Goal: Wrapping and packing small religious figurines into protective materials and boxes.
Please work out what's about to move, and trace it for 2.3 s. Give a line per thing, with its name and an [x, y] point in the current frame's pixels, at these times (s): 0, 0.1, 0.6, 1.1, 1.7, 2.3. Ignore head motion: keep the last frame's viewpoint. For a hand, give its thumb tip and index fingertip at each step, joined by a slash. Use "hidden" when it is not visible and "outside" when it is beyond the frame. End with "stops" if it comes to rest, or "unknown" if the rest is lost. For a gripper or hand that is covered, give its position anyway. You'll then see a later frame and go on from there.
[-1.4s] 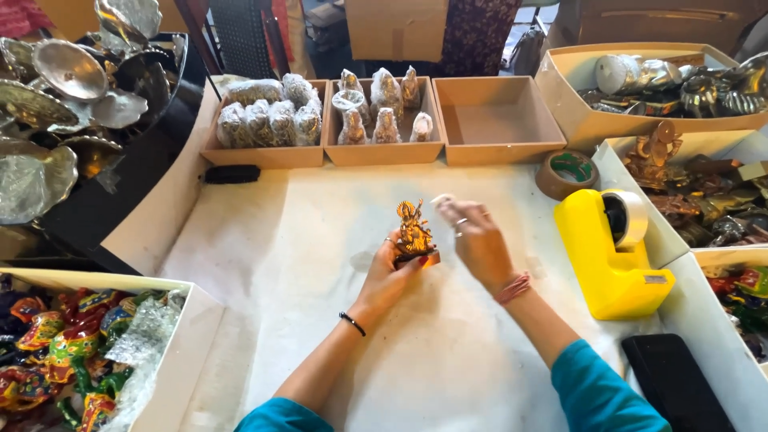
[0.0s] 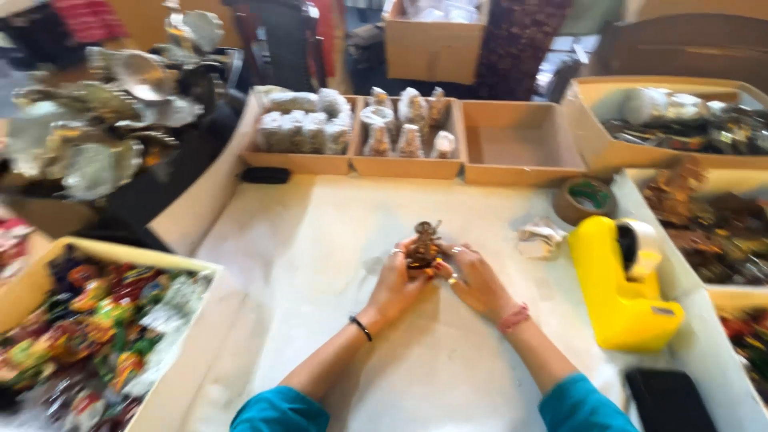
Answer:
bronze deity figurine: [424, 250] [429, 246] [427, 250] [428, 247] [442, 245] [444, 249]
clear bubble wrap sheet: [172, 318] [172, 318] [181, 325] [194, 238] [269, 311] [343, 306]
left hand: [430, 269]/[418, 240] [420, 280]/[398, 239] [175, 298]/[140, 293] [256, 218]/[247, 221] [385, 293]/[372, 274] [437, 301]/[438, 277]
right hand: [437, 267]/[435, 246] [440, 270]/[441, 249] [440, 272]/[449, 260] [442, 269]/[448, 251] [451, 261]/[454, 249] [455, 260]/[457, 250]

